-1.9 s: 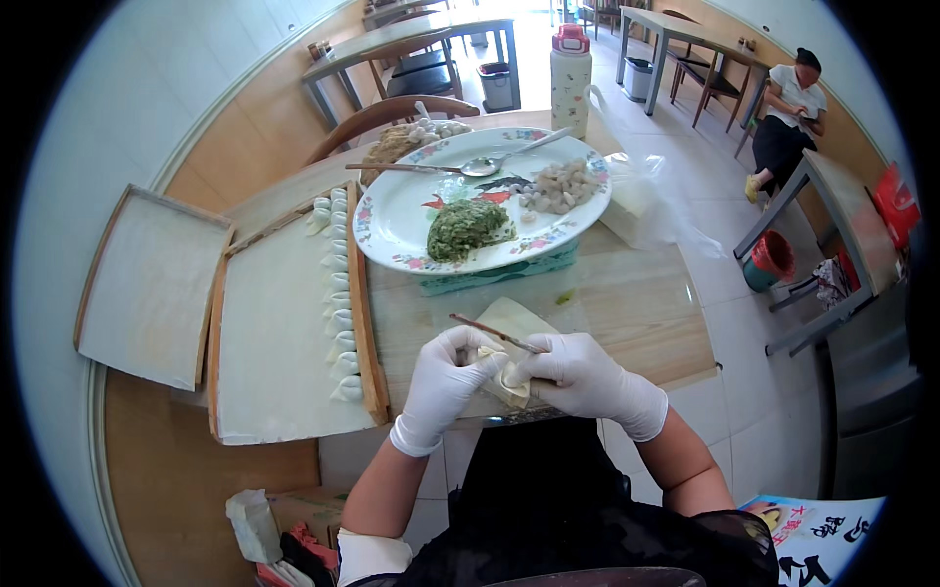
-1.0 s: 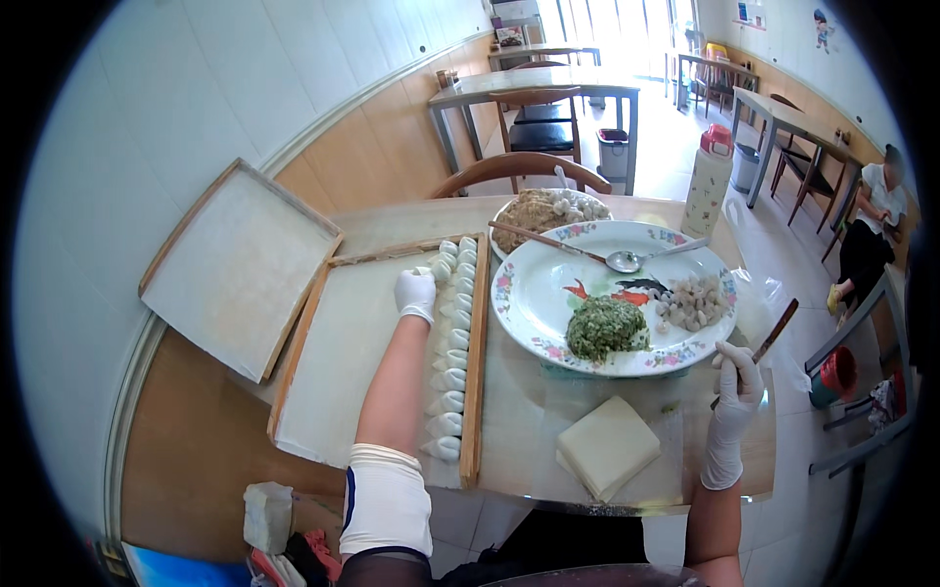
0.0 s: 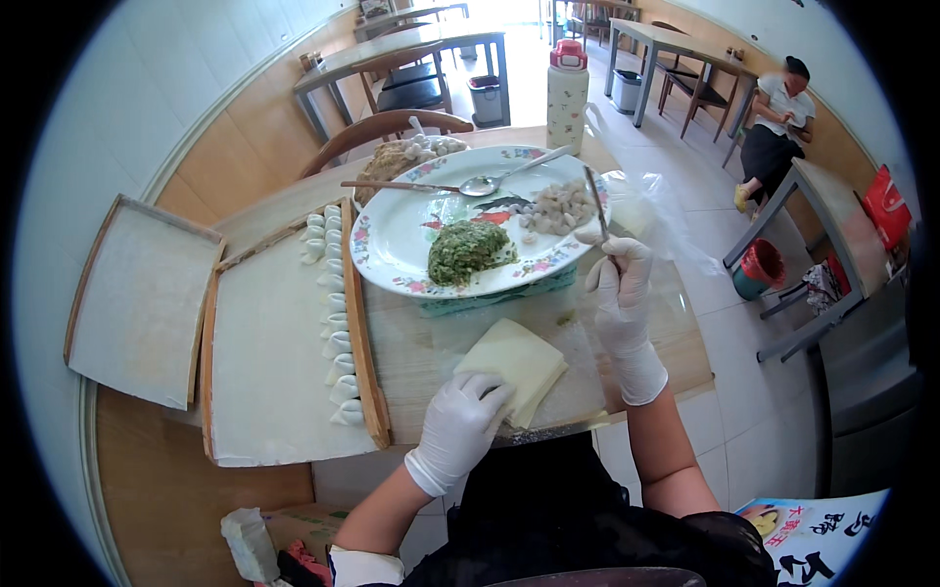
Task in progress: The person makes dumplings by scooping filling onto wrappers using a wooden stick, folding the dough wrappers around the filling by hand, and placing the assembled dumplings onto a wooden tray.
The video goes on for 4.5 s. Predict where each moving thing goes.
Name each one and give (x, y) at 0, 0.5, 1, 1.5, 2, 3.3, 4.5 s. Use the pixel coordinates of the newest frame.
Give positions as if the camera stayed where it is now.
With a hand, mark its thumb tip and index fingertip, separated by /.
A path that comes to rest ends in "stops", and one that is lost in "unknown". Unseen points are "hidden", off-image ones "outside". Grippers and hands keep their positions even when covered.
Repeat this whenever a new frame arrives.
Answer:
flat wooden stick: (599, 213) (634, 225) (645, 231) (600, 235) (570, 208) (593, 247) (596, 238)
left hand: (510, 405)/(509, 393) (491, 371)/(503, 352) (499, 351)/(494, 326) (503, 379)/(503, 358) (515, 399)/(519, 384) stops
right hand: (605, 259)/(604, 246) (648, 268)/(647, 244) (659, 275)/(658, 252) (614, 240)/(608, 239) (560, 226)/(553, 224) (615, 251)/(605, 247) (614, 243)/(605, 243)

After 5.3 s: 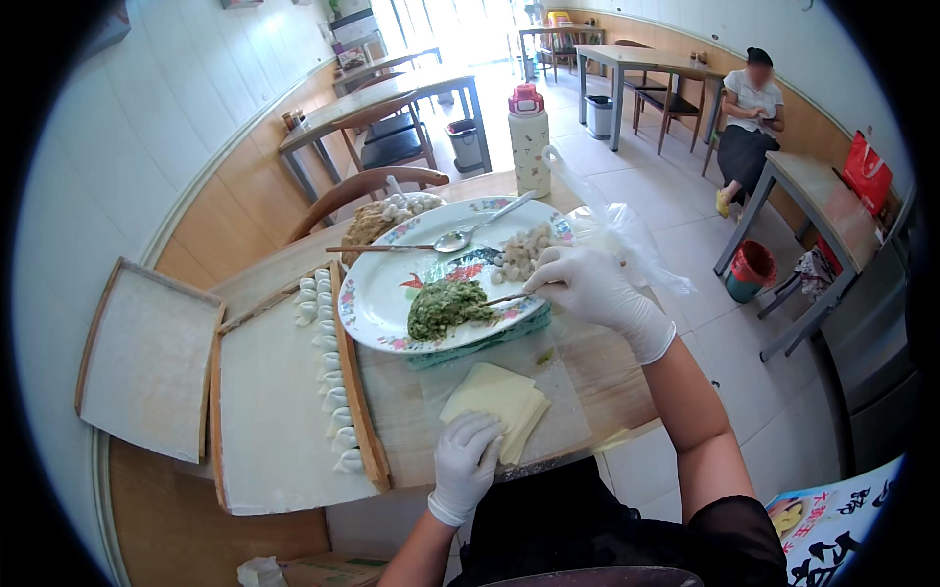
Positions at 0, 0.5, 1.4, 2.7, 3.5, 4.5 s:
flat wooden stick: (536, 293) (541, 396) (540, 393) (538, 393) (534, 400) (511, 405)
pale dumpling wrapper: (489, 401) (489, 396) (489, 399) (499, 399) (503, 402) (507, 408)
left hand: (501, 437)/(501, 427) (500, 442)/(505, 426) (494, 444)/(499, 431) (486, 407)/(477, 394) (482, 417)/(475, 401) (489, 404)/(518, 386)
right hand: (540, 294)/(533, 292) (557, 399)/(549, 391) (558, 392)/(552, 386) (545, 395)/(541, 393) (546, 404)/(534, 397) (532, 417)/(519, 412)

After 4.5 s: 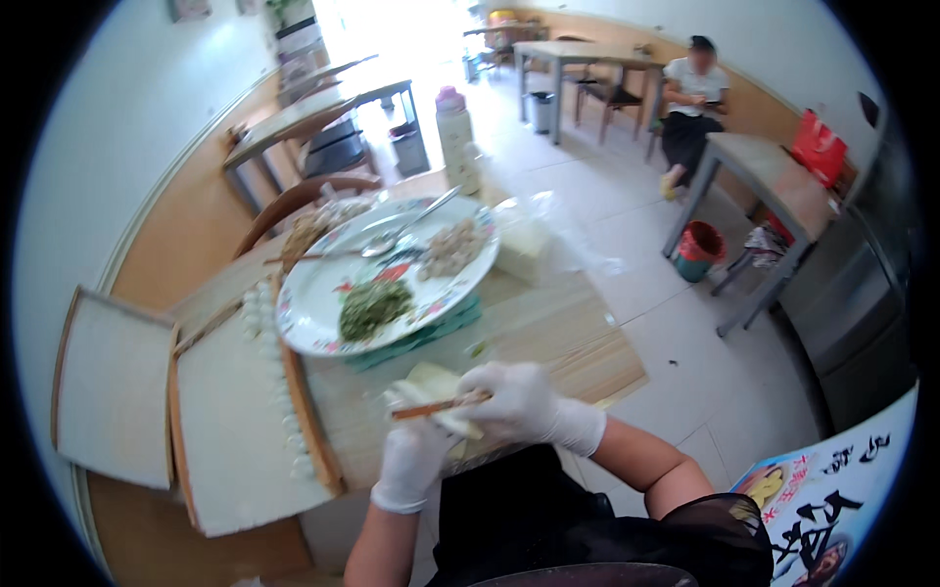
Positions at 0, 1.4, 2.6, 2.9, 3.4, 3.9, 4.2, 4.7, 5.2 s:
flat wooden stick: (444, 405) hidden (536, 238) (490, 248) (489, 278) (475, 274) (463, 256) (468, 272) (427, 295)
pale dumpling wrapper: (435, 408) (434, 418) (249, 352) (245, 345) stops
pale dumpling wrapper: hidden hidden (426, 412) (426, 412) (415, 392) (433, 403) stops
left hand: (422, 406)/(450, 385) (435, 414)/(432, 400) (251, 345)/(244, 342) (407, 437)/(398, 420) (427, 419)/(399, 385) (436, 440)/(439, 420) stops
right hand: (467, 415)/(452, 411) (441, 413)/(435, 405) (504, 285)/(489, 279) (491, 289)/(483, 275) (512, 273)/(496, 268) (488, 280)/(483, 278) (469, 263)/(463, 262) (476, 271)/(468, 272) (446, 279)/(441, 284)

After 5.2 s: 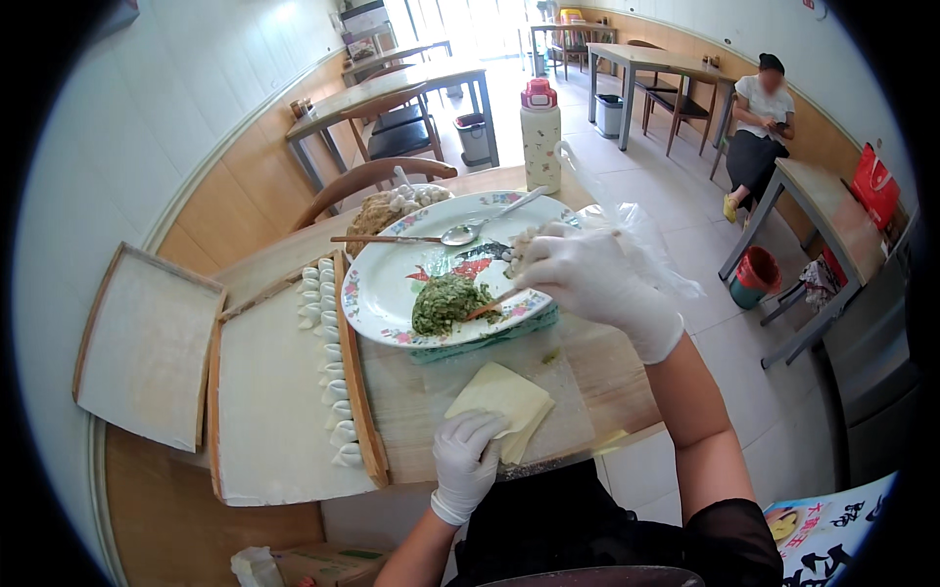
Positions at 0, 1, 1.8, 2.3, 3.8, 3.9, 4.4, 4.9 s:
flat wooden stick: (517, 292) (553, 390) (565, 339) (531, 302) (541, 392) (541, 398) (544, 401) (543, 391)
left hand: (496, 439)/(506, 421) (495, 444)/(500, 429) (496, 445)/(499, 431) (498, 443)/(500, 432) (494, 407)/(485, 406) (491, 398)/(481, 395) (489, 423)/(489, 411) (457, 401)/(446, 389)
right hand: (539, 279)/(533, 282) (580, 390)/(568, 385) (570, 344)/(561, 340) (558, 294)/(549, 295) (553, 390)/(549, 386) (553, 398)/(548, 393) (555, 403)/(550, 400) (557, 396)/(541, 388)

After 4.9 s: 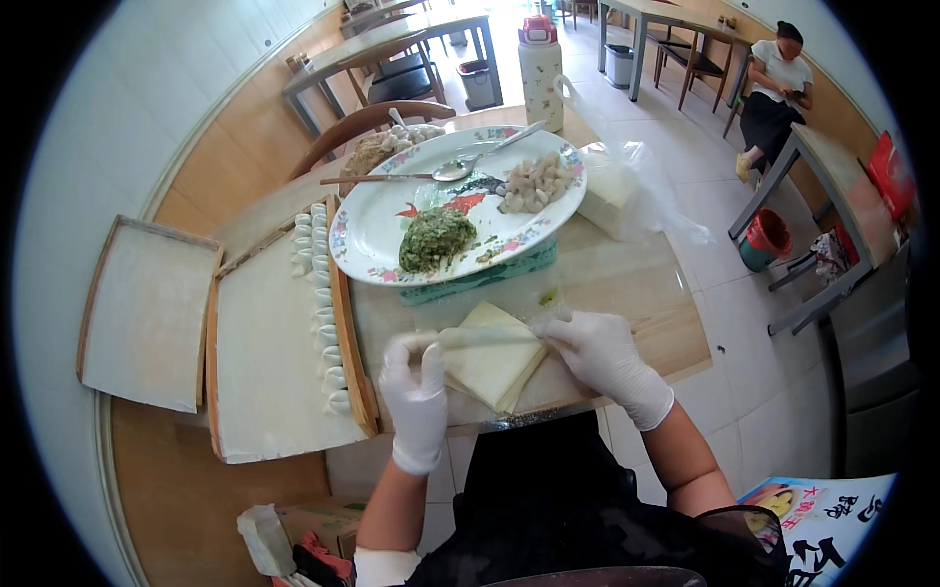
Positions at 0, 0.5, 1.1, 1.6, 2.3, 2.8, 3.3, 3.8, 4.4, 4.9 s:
flat wooden stick: (540, 336) (533, 318) (502, 296) (500, 330) (621, 236) (613, 231) (579, 197) (588, 198) (554, 189) (501, 220)
pale dumpling wrapper: (479, 336) (449, 345) (492, 367) (502, 378) (308, 283) (312, 276) (302, 276) stops
left hand: (448, 346)/(439, 333) (452, 342)/(464, 321) (499, 368)/(489, 342) (491, 363)/(490, 356) (296, 282)/(303, 279) (316, 272)/(307, 278) (463, 383)/(457, 364) (491, 371)/(485, 362) (494, 388)/(499, 364) (498, 390)/(501, 369)
right hand: (555, 343)/(538, 333) (565, 364)/(522, 343) (509, 381)/(504, 368) (517, 394)/(508, 376) (573, 269)/(562, 261) (572, 266)/(562, 258) (598, 219)/(590, 205) (595, 203)/(587, 203) (549, 199)/(543, 201) (533, 201)/(523, 202)

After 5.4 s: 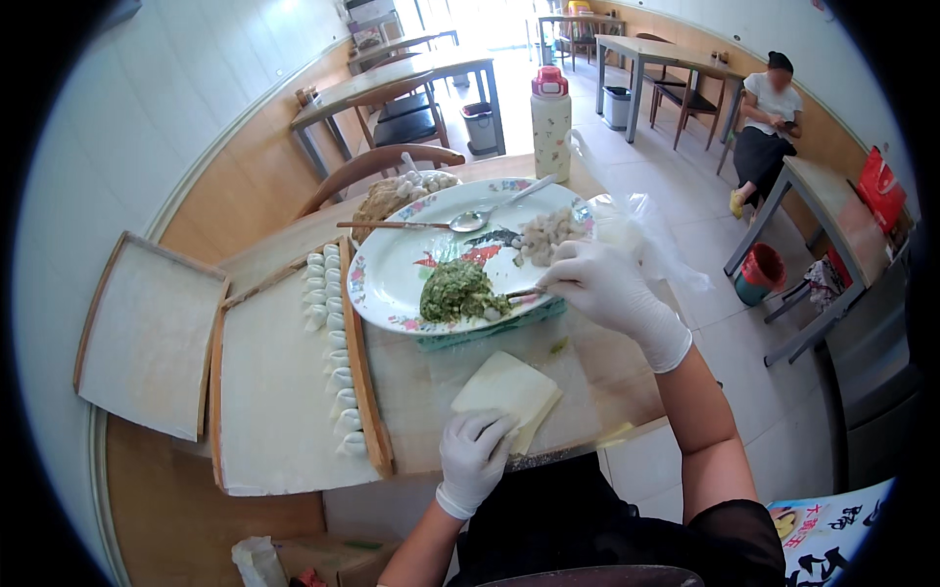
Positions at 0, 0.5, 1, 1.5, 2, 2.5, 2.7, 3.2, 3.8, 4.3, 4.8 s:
flat wooden stick: (543, 289) (544, 386) (534, 385) (542, 386) (545, 389) (536, 385) (522, 430) (501, 426) (536, 331) (481, 396) (602, 286)
pale dumpling wrapper: (505, 392) (498, 390) (505, 389) (506, 394) (511, 390) (476, 383) (437, 396) (496, 416) (503, 415) (499, 432) (317, 340)
left hand: (511, 435)/(512, 419) (507, 436)/(508, 419) (499, 409)/(492, 405) (499, 391)/(489, 381) (495, 403)/(489, 395) (479, 414)/(484, 401) (454, 392)/(456, 372) (447, 388)/(485, 378) (500, 417)/(488, 398) (497, 414)/(485, 407) (319, 339)/(327, 334)
right hand: (553, 289)/(548, 290) (575, 388)/(566, 380) (560, 380)/(556, 374) (556, 390)/(554, 386) (555, 392)/(549, 386) (546, 400)/(524, 387) (561, 443)/(519, 420) (534, 441)/(513, 437) (529, 424)/(516, 384) (510, 444)/(502, 431) (561, 337)/(550, 326)

